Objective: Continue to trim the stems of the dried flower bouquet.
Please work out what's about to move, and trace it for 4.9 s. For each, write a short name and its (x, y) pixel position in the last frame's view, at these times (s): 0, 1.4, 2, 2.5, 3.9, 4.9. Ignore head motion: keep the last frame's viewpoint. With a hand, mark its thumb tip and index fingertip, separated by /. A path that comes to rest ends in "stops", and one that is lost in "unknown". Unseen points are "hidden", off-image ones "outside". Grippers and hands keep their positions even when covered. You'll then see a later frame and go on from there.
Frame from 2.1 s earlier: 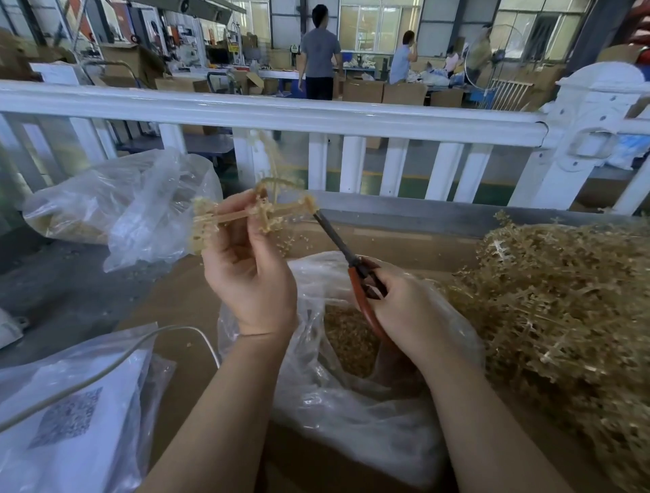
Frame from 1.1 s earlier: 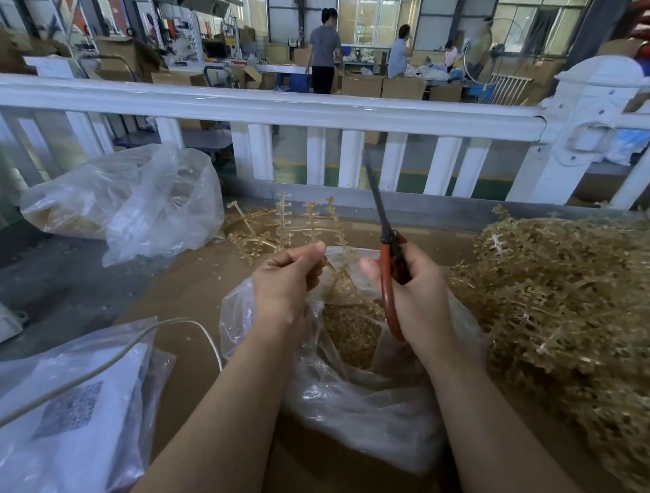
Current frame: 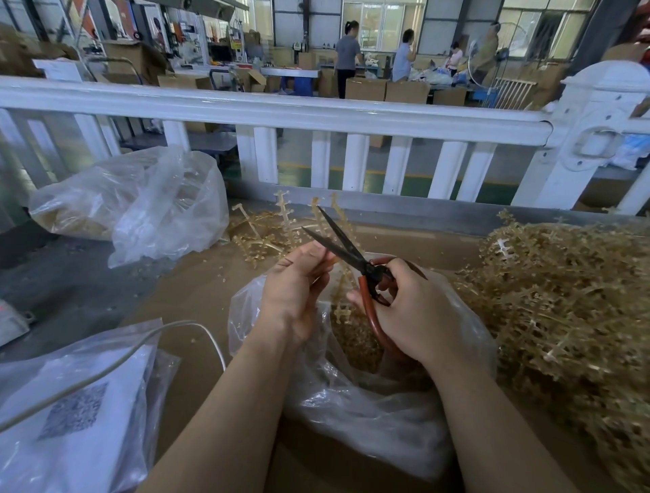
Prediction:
red-handled scissors: (370, 271) (370, 270) (375, 267) (388, 256) (381, 254) (363, 273)
golden branched sprig: (320, 234) (324, 234) (326, 230) (331, 228) (359, 243) (325, 249)
left hand: (325, 249)/(330, 250) (328, 247)/(336, 250) (334, 244)/(334, 242) (339, 246)/(341, 242) (352, 249)/(325, 231) (319, 244)/(308, 258)
right hand: (350, 291)/(368, 268) (348, 288)/(374, 277) (352, 282)/(381, 283) (365, 269)/(375, 275) (357, 278)/(364, 276) (336, 296)/(352, 276)

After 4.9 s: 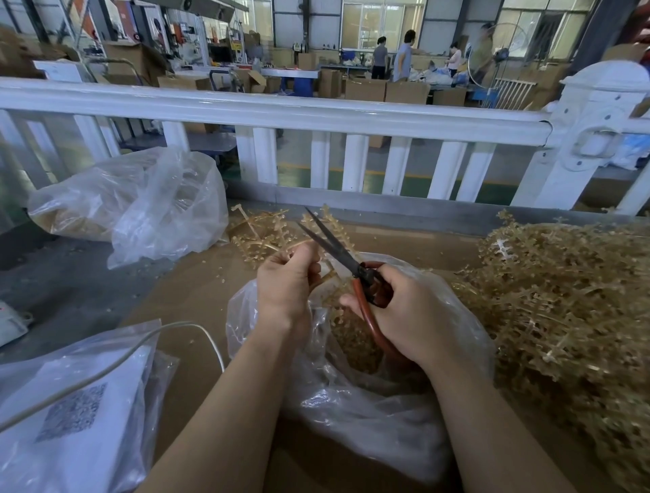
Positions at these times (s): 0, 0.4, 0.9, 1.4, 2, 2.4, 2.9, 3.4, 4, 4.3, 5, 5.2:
left hand: (319, 244)/(308, 258) (331, 250)/(328, 259) (331, 252)/(330, 261) (325, 251)/(327, 255) (329, 247)/(330, 253) (331, 246)/(329, 243) (326, 244)/(331, 240) (322, 251)/(322, 242) (321, 245)/(324, 239) (322, 246)/(325, 240) (332, 252)/(328, 249) (334, 252)/(328, 249)
right hand: (337, 296)/(352, 276) (342, 294)/(364, 276) (339, 292)/(372, 276) (339, 292)/(376, 284) (344, 288)/(381, 291) (348, 284)/(380, 289) (345, 288)/(379, 284) (345, 287)/(380, 286) (344, 287)/(376, 287) (345, 287)/(373, 281) (346, 286)/(371, 275) (346, 286)/(373, 280)

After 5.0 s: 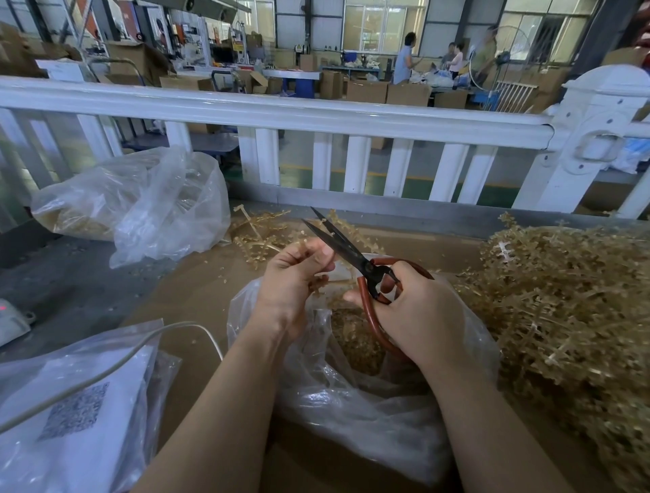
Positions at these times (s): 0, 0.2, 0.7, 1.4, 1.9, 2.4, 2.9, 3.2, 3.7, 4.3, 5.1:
red-handled scissors: (370, 271) (370, 272) (369, 270) (364, 278) (367, 273) (370, 271) (369, 271) (375, 260) (365, 262) (407, 244) (399, 242)
golden branched sprig: (335, 254) (335, 254) (337, 264) (324, 269) (330, 269) (333, 271) (333, 271) (336, 267) (336, 268) (362, 258) (341, 266)
left hand: (334, 253)/(330, 250) (336, 253)/(330, 250) (319, 237)/(325, 230) (311, 239)/(326, 240) (322, 242)/(330, 242) (325, 245)/(334, 243) (325, 241)/(335, 240) (320, 241)/(324, 240) (330, 241)/(332, 244) (349, 261)/(346, 274) (310, 238)/(313, 245)
right hand: (348, 287)/(373, 276) (348, 288)/(375, 282) (348, 287)/(376, 290) (343, 300)/(363, 283) (345, 294)/(371, 288) (347, 291)/(375, 288) (345, 294)/(376, 297) (351, 282)/(362, 278) (343, 291)/(352, 278) (377, 267)/(381, 264) (367, 262)/(382, 257)

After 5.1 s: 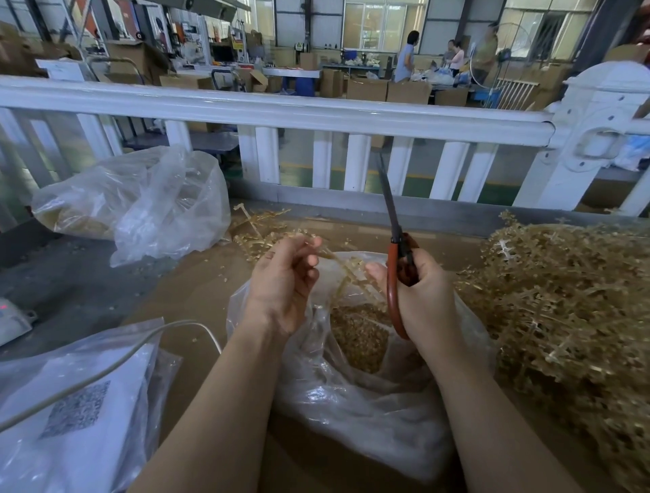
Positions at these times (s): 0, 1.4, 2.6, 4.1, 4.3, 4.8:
red-handled scissors: (398, 241) (396, 251) (418, 258) (368, 271) stops
golden branched sprig: (340, 264) (322, 238) stops
left hand: (309, 237)/(312, 244) (310, 231)/(303, 235) (318, 245)/(307, 248) (324, 250)/(325, 248) stops
right hand: (366, 261)/(380, 256) (370, 271)/(384, 264) (389, 262)/(407, 270) (346, 290)/(372, 280) (345, 290)/(371, 281) (343, 293)/(364, 275)

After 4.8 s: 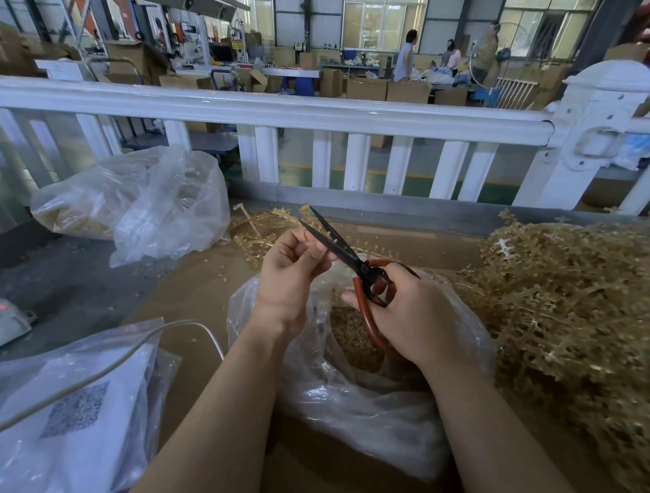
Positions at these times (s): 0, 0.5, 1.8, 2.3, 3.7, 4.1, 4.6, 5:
golden branched sprig: (323, 236) (322, 236) (320, 223) (320, 223) (325, 231) stops
left hand: (325, 246)/(325, 243) (322, 246)/(320, 241) (326, 254)/(333, 247) (327, 254)/(328, 253) (301, 228)/(311, 225) (302, 229)/(311, 225) (306, 233)/(313, 229) (319, 236)/(324, 227)
right hand: (343, 292)/(363, 274) (343, 291)/(365, 283) (344, 290)/(377, 282) (345, 289)/(379, 289) (344, 292)/(364, 277) (346, 293)/(367, 278) (350, 286)/(381, 281) (349, 285)/(379, 278)

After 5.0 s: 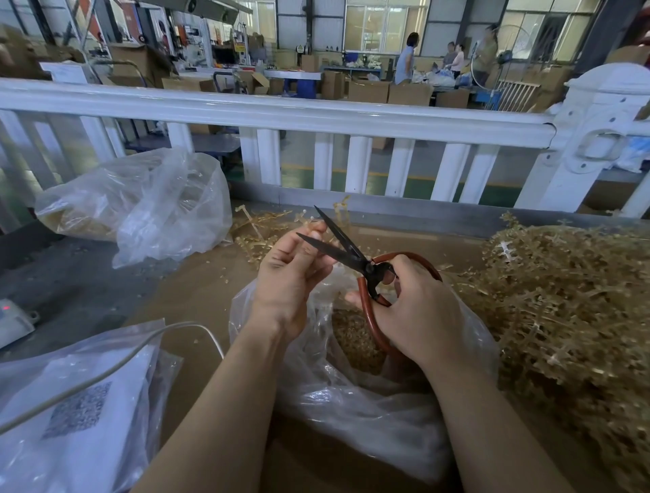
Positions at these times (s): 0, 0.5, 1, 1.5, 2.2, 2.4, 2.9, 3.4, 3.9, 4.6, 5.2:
golden branched sprig: (331, 234) (330, 234) (332, 234) (330, 238) (340, 240) (340, 240) (340, 238) (347, 243) (351, 245) (355, 247) (357, 246)
left hand: (320, 238)/(325, 229) (317, 240)/(325, 229) (317, 240)/(326, 236) (321, 246)/(321, 239) (325, 253)/(317, 230) (326, 253)/(316, 230) (331, 252)/(316, 232) (340, 258)/(336, 246) (330, 256)/(333, 254) (333, 262)/(335, 261) (332, 256)/(336, 247)
right hand: (350, 287)/(381, 280) (348, 292)/(389, 290) (349, 289)/(387, 297) (354, 283)/(383, 284) (344, 292)/(382, 288) (347, 289)/(382, 289) (348, 293)/(380, 290) (352, 287)/(384, 288) (349, 289)/(383, 287) (350, 288)/(380, 285) (348, 288)/(382, 290)

